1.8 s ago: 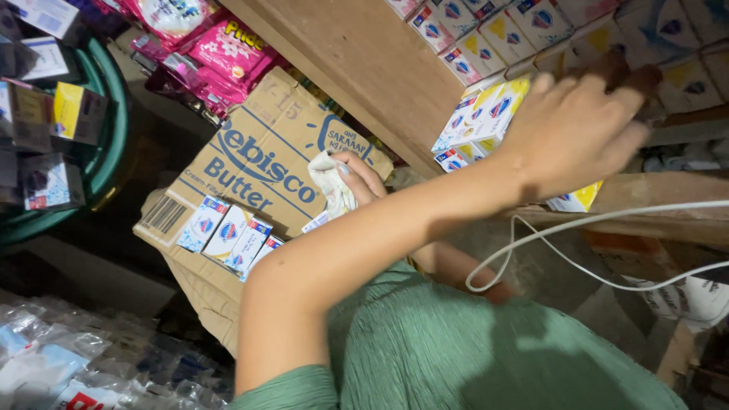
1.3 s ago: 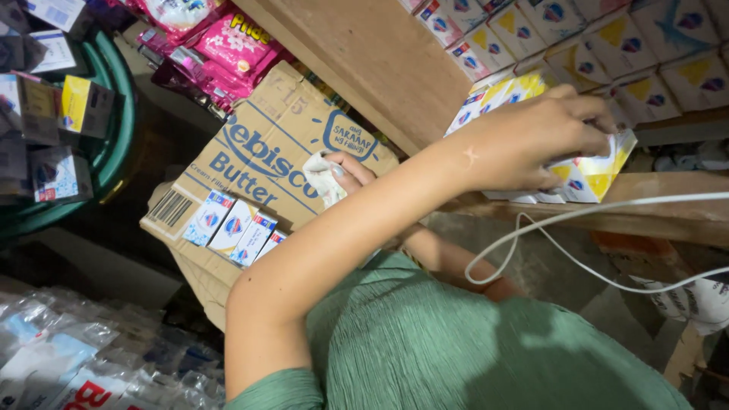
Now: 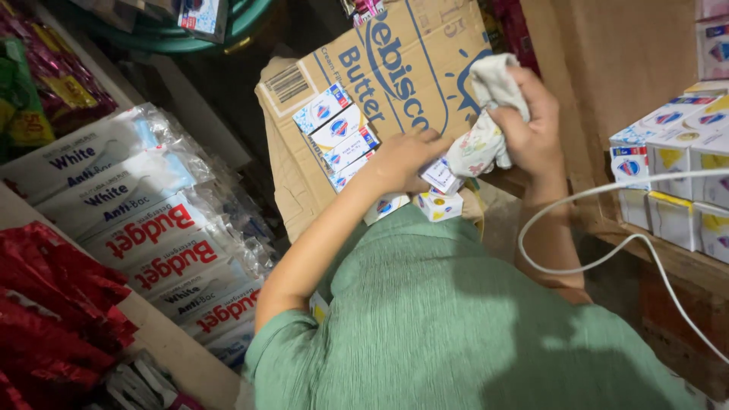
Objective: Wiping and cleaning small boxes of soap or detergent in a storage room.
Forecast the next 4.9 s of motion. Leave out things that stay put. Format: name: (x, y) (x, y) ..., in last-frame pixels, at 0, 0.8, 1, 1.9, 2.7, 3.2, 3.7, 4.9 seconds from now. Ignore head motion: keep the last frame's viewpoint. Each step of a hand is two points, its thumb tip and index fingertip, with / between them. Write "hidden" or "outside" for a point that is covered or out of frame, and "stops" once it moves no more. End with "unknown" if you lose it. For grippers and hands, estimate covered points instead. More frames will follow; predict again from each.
white printed cleaning cloth: (487, 114) (447, 120) (420, 118) (407, 119) (397, 115) (404, 94) (385, 107) (375, 106)
yellow and white soap box: (441, 174) (380, 108) (380, 119) (375, 112) (370, 116) (349, 101) (364, 104) (358, 100)
left hand: (423, 188)/(451, 142) (382, 133)/(378, 78) (377, 140)/(384, 89) (376, 136)/(374, 82) (348, 100)/(382, 100) (329, 89)/(338, 74) (343, 92)/(367, 84) (332, 88)/(349, 56)
right hand: (494, 112)/(496, 76) (450, 149)/(431, 131) (430, 151)/(408, 138) (411, 138)/(380, 131) (406, 145)/(398, 138) (409, 123)/(393, 109) (395, 137)/(374, 124) (389, 155)/(360, 118)

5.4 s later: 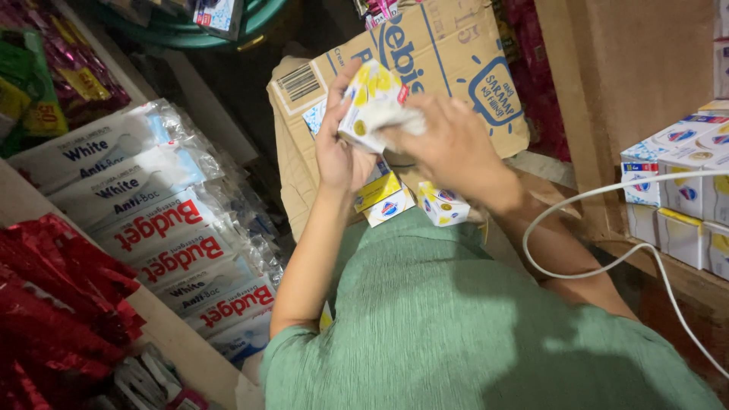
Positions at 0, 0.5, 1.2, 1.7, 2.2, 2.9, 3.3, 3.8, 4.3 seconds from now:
white printed cleaning cloth: (395, 120) (419, 88) (422, 96) (447, 74) (421, 123) (436, 81) (442, 86) (459, 108) (475, 128)
yellow and white soap box: (371, 105) (381, 116) (385, 117) (390, 98) (387, 96) (400, 101) (401, 98) (580, 113) outside
left hand: (346, 104)/(356, 61) (363, 102)/(368, 64) (365, 107)/(373, 78) (366, 98)/(363, 70) (362, 99)/(369, 76) (372, 98)/(377, 92) (368, 97)/(396, 89) (548, 160)/(547, 64) outside
right hand: (408, 151)/(383, 132) (422, 126)/(409, 104) (432, 129)/(409, 114) (449, 114)/(431, 89) (428, 147)/(420, 144) (437, 113)/(419, 90) (447, 120)/(429, 103) (513, 129)/(517, 84) (479, 141)/(471, 120)

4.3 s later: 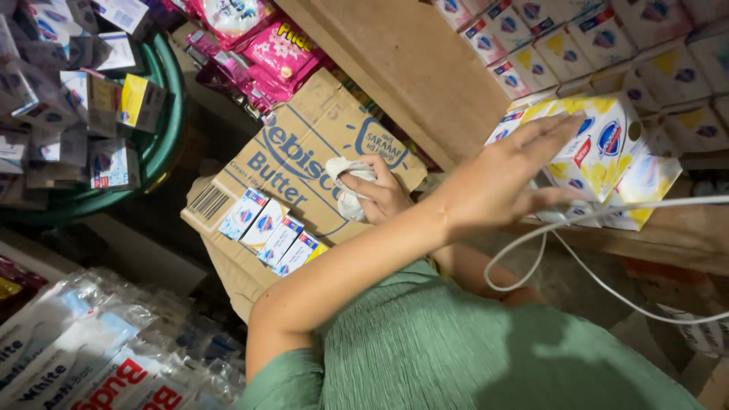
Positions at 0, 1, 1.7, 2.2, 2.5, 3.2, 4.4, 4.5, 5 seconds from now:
white printed cleaning cloth: (349, 184) (349, 158) (343, 152) (309, 183) (304, 189) (305, 203) (301, 210) (294, 187) (290, 186)
yellow and white soap box: (373, 246) (373, 246) (331, 215) (293, 205) (287, 205) (297, 209) (288, 210) (295, 206) (281, 209)
left hand: (576, 203)/(581, 116) (338, 236)/(338, 208) (319, 235)/(323, 188) (223, 188)/(277, 156) (222, 191)/(277, 163) (310, 238)/(284, 191) (244, 200)/(258, 174) (257, 198)/(270, 170) (220, 203)/(252, 177)
right hand: (358, 191)/(341, 180) (352, 158)/(340, 130) (362, 159)/(341, 144) (323, 216)/(310, 216) (320, 221)/(308, 223) (332, 210)/(306, 219) (316, 239)/(307, 237) (313, 206)/(292, 206) (313, 202)/(286, 204)

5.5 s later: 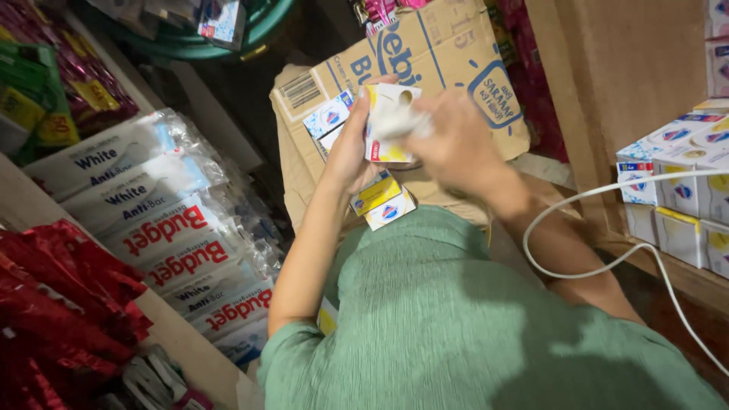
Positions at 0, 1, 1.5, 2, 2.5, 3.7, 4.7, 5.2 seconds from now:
white printed cleaning cloth: (402, 121) (411, 136) (406, 131) (419, 139) (417, 92) hidden (493, 109) (474, 116)
yellow and white soap box: (391, 123) (386, 122) (380, 107) (388, 109) (399, 129) (586, 69) outside hidden
left hand: (361, 92)/(395, 82) (356, 90)/(377, 75) (350, 82)/(391, 86) (381, 91)/(390, 78) (388, 117)/(404, 97) (580, 118)/(577, 29) outside outside
right hand: (421, 139)/(398, 131) (425, 157)/(400, 157) (426, 149)/(402, 146) (429, 156)/(412, 155) (442, 117)/(416, 110) (478, 111)/(470, 88) (499, 121)/(481, 92) (481, 131)/(473, 105)

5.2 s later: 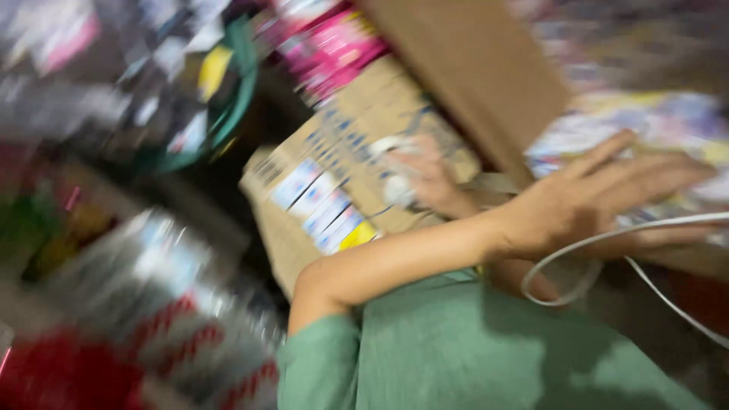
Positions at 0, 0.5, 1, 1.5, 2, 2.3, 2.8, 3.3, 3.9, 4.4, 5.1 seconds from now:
white printed cleaning cloth: (394, 169) (365, 175) (353, 183) (358, 183) (353, 184) (335, 166) (337, 164) (361, 156) (357, 157) (381, 226) (376, 196)
light blue and white soap box: (295, 184) (295, 184) (268, 193) (282, 186) (280, 172) (319, 140) (314, 152) (326, 171) (331, 178) (343, 160) (523, 102)
left hand: (644, 234)/outside (273, 227)/(262, 188) (253, 213)/(245, 182) (279, 208)/(255, 184) (286, 187)/(260, 179) (303, 147)/(300, 145) (299, 162)/(295, 151) (327, 175)/(309, 159) (328, 200)/(314, 171) (313, 155)/(313, 142) (519, 148)/(492, 78)
right hand: (406, 178)/(388, 161) (375, 174)/(356, 157) (362, 182)/(343, 166) (364, 181)/(345, 166) (361, 184)/(338, 167) (345, 188)/(324, 177) (356, 183)/(335, 173) (367, 170)/(343, 146) (370, 171)/(340, 154) (378, 195)/(354, 178) (386, 206)/(365, 195)

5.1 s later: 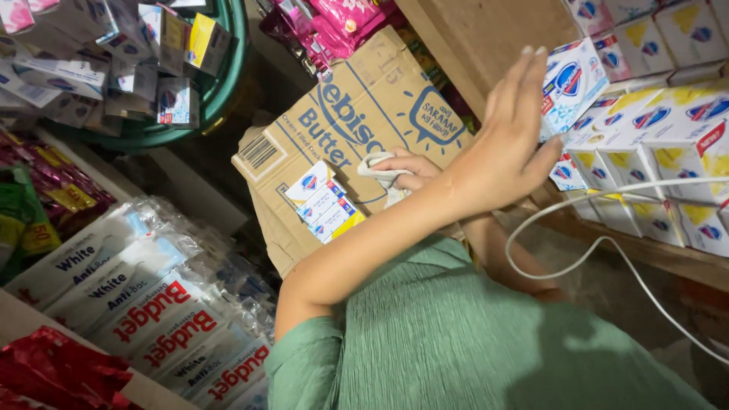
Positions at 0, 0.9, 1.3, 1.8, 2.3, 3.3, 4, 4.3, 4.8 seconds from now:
white printed cleaning cloth: (385, 177) (392, 177) (363, 182) (364, 181) (319, 183) (325, 155) (317, 172) (332, 141) (319, 175)
light blue and white soap box: (569, 85) (536, 109) stops
white soap box with gold stripe: (309, 184) (303, 186) (300, 187) (274, 171) (298, 147) (303, 145) (303, 166) (301, 168) (300, 172)
left hand: (556, 138)/(538, 55) (308, 169)/(282, 138) (293, 194)/(302, 185) (283, 182)/(264, 165) (272, 169)/(271, 146) (311, 181)/(292, 151) (311, 195)/(289, 159) (325, 194)/(297, 168) (317, 197)/(267, 169)
right hand: (395, 187)/(373, 174) (395, 168)/(376, 150) (365, 171)/(344, 154) (367, 171)/(348, 147) (336, 203)/(312, 201) (343, 180)/(317, 173) (330, 193)/(306, 189) (346, 167)/(314, 150) (337, 192)/(303, 191)

